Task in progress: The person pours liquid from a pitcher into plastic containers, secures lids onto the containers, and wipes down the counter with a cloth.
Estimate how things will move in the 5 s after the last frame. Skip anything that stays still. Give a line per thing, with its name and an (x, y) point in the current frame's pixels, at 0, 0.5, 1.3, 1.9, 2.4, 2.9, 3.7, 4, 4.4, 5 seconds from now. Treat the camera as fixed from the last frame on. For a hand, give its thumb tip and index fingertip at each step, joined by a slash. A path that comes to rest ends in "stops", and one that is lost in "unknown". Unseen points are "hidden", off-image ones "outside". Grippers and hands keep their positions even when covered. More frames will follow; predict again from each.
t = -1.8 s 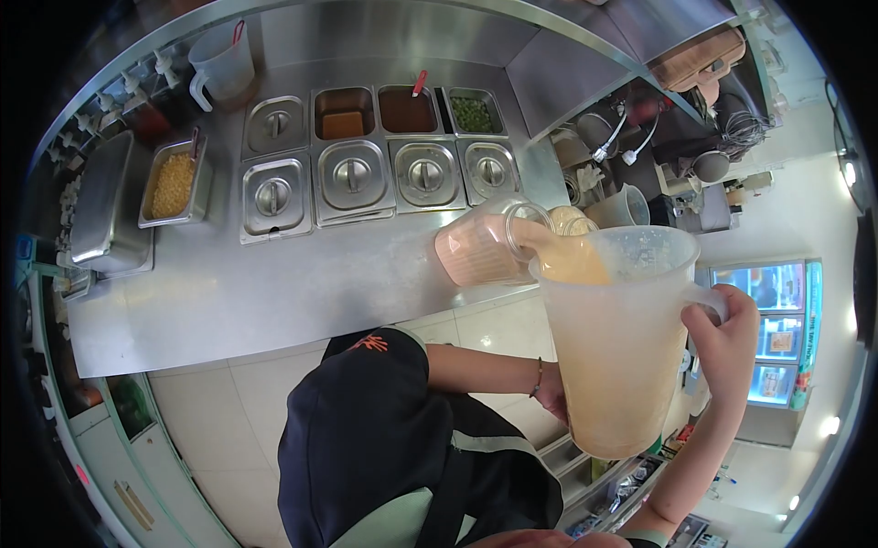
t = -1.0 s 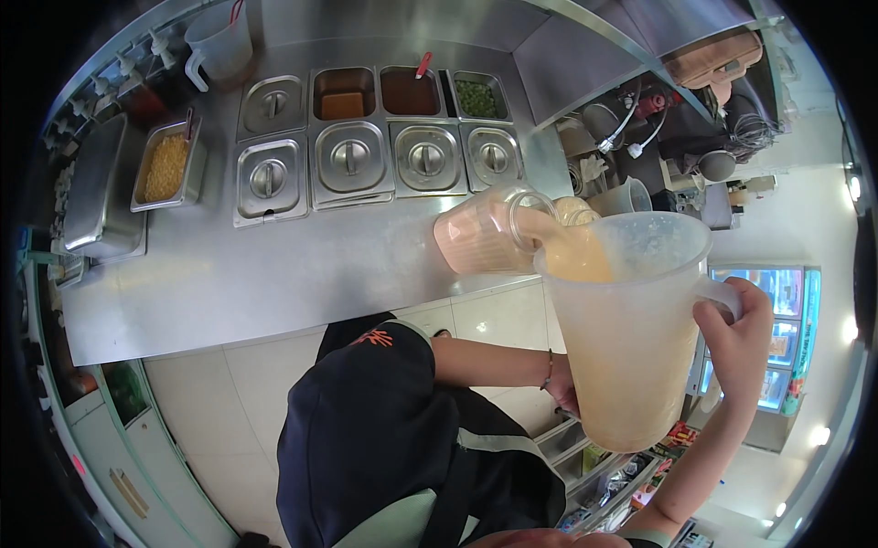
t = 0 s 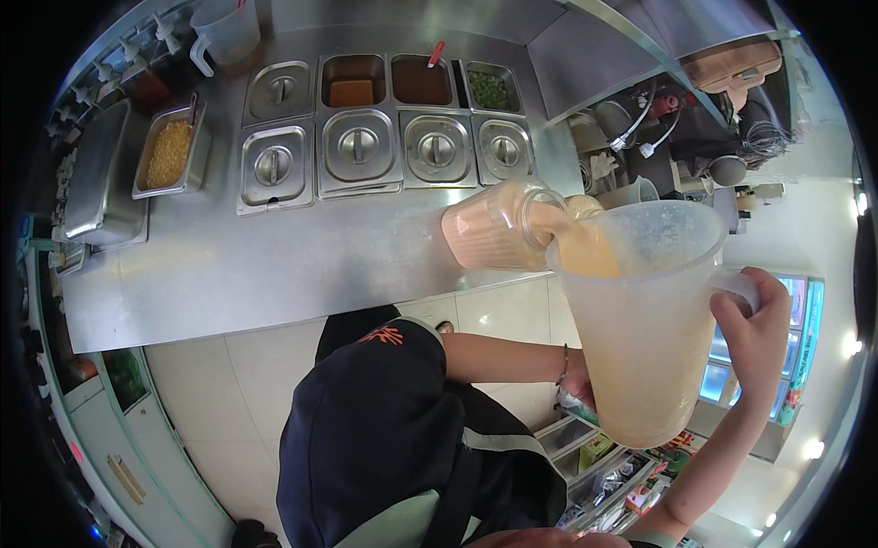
large translucent plastic pitcher: (641, 318) (635, 307) (634, 289) (628, 270) (640, 281) (648, 334) (688, 373) (697, 280) (628, 197) (586, 185)
clear ribbed plastic container: (584, 207) (584, 207) (584, 207) hidden hidden hidden (576, 246) (588, 249) (597, 241) (583, 234)
left hand: (636, 355)/(641, 388) (640, 353)/(646, 385) (655, 334)/(668, 370) (664, 321)/(680, 351) (655, 322)/(669, 350) (566, 325)/(566, 350) (559, 301)/(531, 266) (578, 279)/(540, 261) (577, 249)/(543, 249) (550, 254)/(530, 252)
right hand: (724, 300)/(740, 280) (721, 288)/(740, 264) (721, 262)/(741, 233) (699, 228)/(719, 192) (703, 230)/(721, 213) (706, 366)/(709, 363) (687, 413)/(695, 413) (698, 322)/(708, 318) (653, 220)/(656, 210) (632, 200)/(628, 189)

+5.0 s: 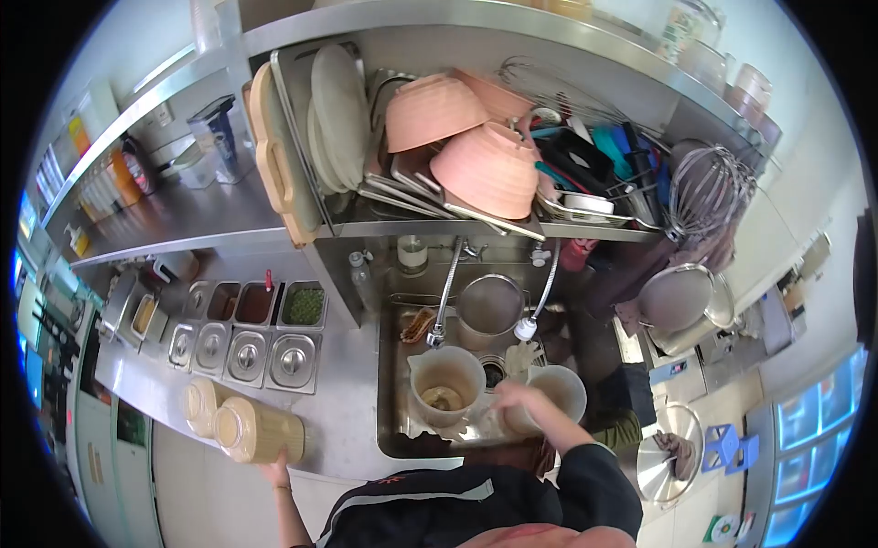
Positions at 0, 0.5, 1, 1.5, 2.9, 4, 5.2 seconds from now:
clear ribbed plastic container: (261, 432) (270, 420) (284, 413) (274, 427) (282, 427) (288, 418) (296, 418)
white screw lid with flip spout: (584, 207) (584, 207) (624, 181) (588, 175) (236, 451) stops
left hand: (284, 449)/(264, 441) (289, 453)/(254, 435) (292, 463)/(246, 433) (272, 461)/(230, 434) (282, 475)/(231, 443) (288, 469)/(239, 441) (297, 462)/(260, 439)
right hand: (491, 404)/(494, 388) (609, 190)/(611, 185) (630, 151)/(640, 157) (602, 144)/(599, 151) (264, 454)/(218, 446) (250, 458)/(215, 442) (250, 443)/(221, 452)

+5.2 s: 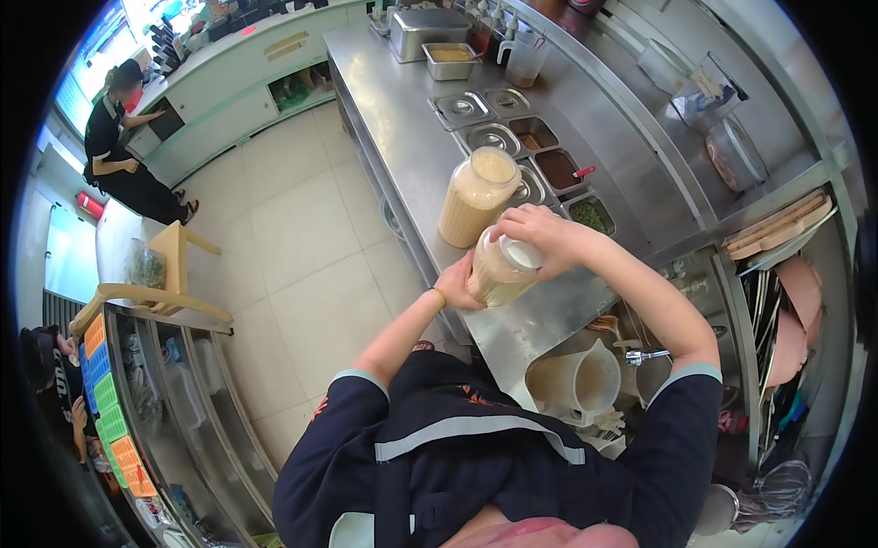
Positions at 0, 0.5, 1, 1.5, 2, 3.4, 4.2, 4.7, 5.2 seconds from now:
clear ribbed plastic container: (502, 269) (507, 265) (508, 267) (508, 266) (508, 272) (612, 272) (625, 272) stops
white screw lid with flip spout: (520, 251) (520, 239) (519, 235) (527, 241) (531, 246) (647, 252) (640, 253) (651, 256) (651, 256)
left hand: (486, 303)/(482, 252) (485, 302)/(481, 251) (487, 303)/(483, 252) (486, 304)/(483, 254) (487, 310)/(496, 266) (573, 293)/(589, 270) (620, 298)/(626, 246) (664, 271)/(671, 249) (643, 283)/(662, 247)
right hand: (536, 268)/(505, 238) (526, 262)/(516, 217) (515, 268)/(523, 209) (523, 246)/(534, 208) (538, 281)/(543, 229) (638, 269)/(664, 250) (716, 311)/(715, 312) (806, 365)/(808, 372) (801, 381)/(805, 381)

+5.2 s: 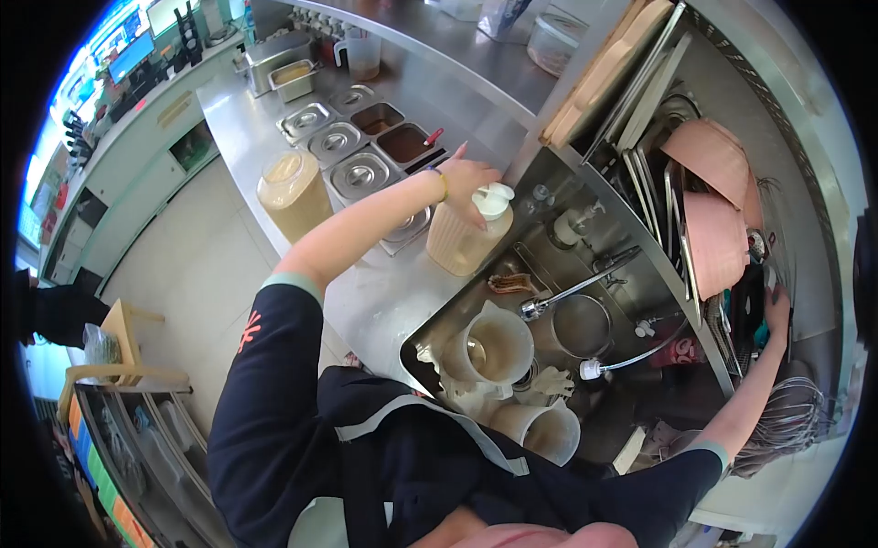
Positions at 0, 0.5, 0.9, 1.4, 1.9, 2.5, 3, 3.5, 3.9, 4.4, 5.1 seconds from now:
white screw lid with dark markings: hidden hidden hidden hidden (775, 289) (784, 277) (798, 340) (535, 338) (373, 270) (253, 236) (263, 170)
left hand: (478, 230)/(497, 182) (340, 270)/(332, 251) (291, 314)/(291, 311) (312, 351)/(313, 347) (321, 367)/(321, 366) (327, 389)/(327, 388) (381, 373)/(377, 370) (513, 356)/(519, 291) (367, 269)/(349, 228) (244, 232)/(227, 212) (295, 227)/(256, 201)
right hand: (768, 285)/(775, 284) (777, 273)/(781, 270) (760, 254)/(775, 255) (779, 268)/(785, 271) (792, 282)/(789, 287) (785, 269)/(786, 272) (808, 330)/(807, 338) (577, 310)/(550, 301) (369, 275)/(390, 236) (264, 235)/(274, 192) (286, 193)/(249, 174)

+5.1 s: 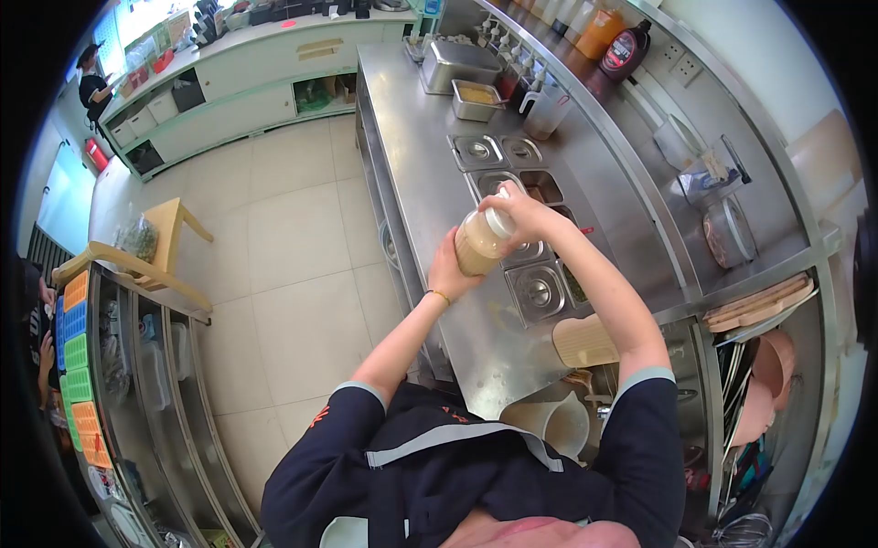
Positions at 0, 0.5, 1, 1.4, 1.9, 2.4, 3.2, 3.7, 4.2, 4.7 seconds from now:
white screw lid with dark markings: (501, 215) (496, 216) (498, 221) (500, 215) (504, 218) (495, 218) (506, 216) (510, 215) (522, 224) (522, 224)
dark brown cloth: (527, 508) (527, 508) (527, 508) (527, 508) (527, 508) (527, 508) (527, 508) (527, 508) (527, 508) (486, 416)
left hand: (484, 275)/(455, 227) (481, 274)/(455, 234) (479, 276)/(454, 236) (491, 262)/(455, 205) (499, 264)/(473, 211) (498, 264)/(471, 212) (500, 261)/(471, 212) (513, 254)/(486, 197) (516, 244)/(535, 204) (524, 249)/(555, 224)
right hand: (512, 250)/(483, 209) (493, 246)/(483, 191) (514, 246)/(485, 213) (494, 235)/(499, 177) (483, 226)/(520, 188) (502, 243)/(489, 201) (495, 228)/(507, 195) (520, 243)/(529, 204) (492, 463)/(511, 453) (478, 421)/(499, 416)

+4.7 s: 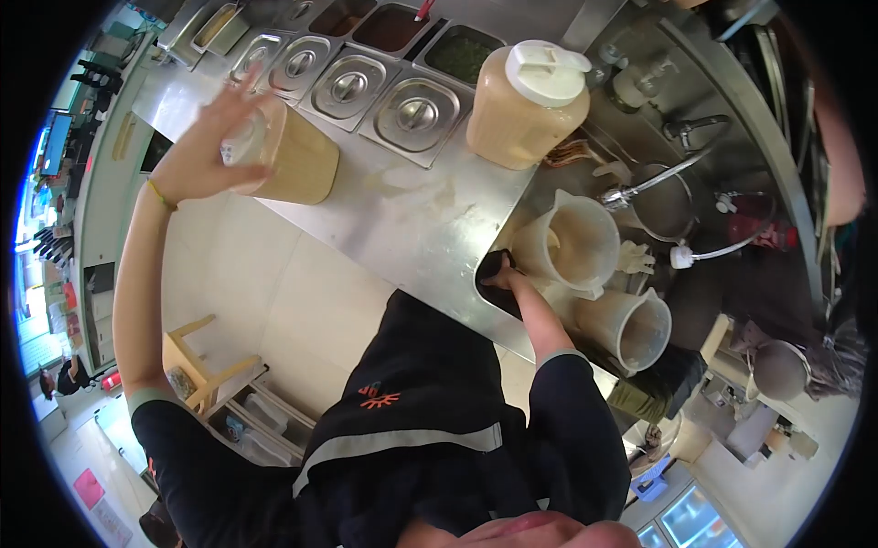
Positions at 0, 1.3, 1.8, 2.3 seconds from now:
dark brown cloth: (494, 267) (450, 200) (546, 355) (595, 393)
left hand: (250, 157)/(254, 89) (258, 138)/(237, 87) (250, 141)/(222, 88) (226, 179)/(227, 110)
right hand: (484, 284)/(507, 258) (420, 205)/(455, 168) (514, 359)/(551, 329) (596, 362)/(633, 332)

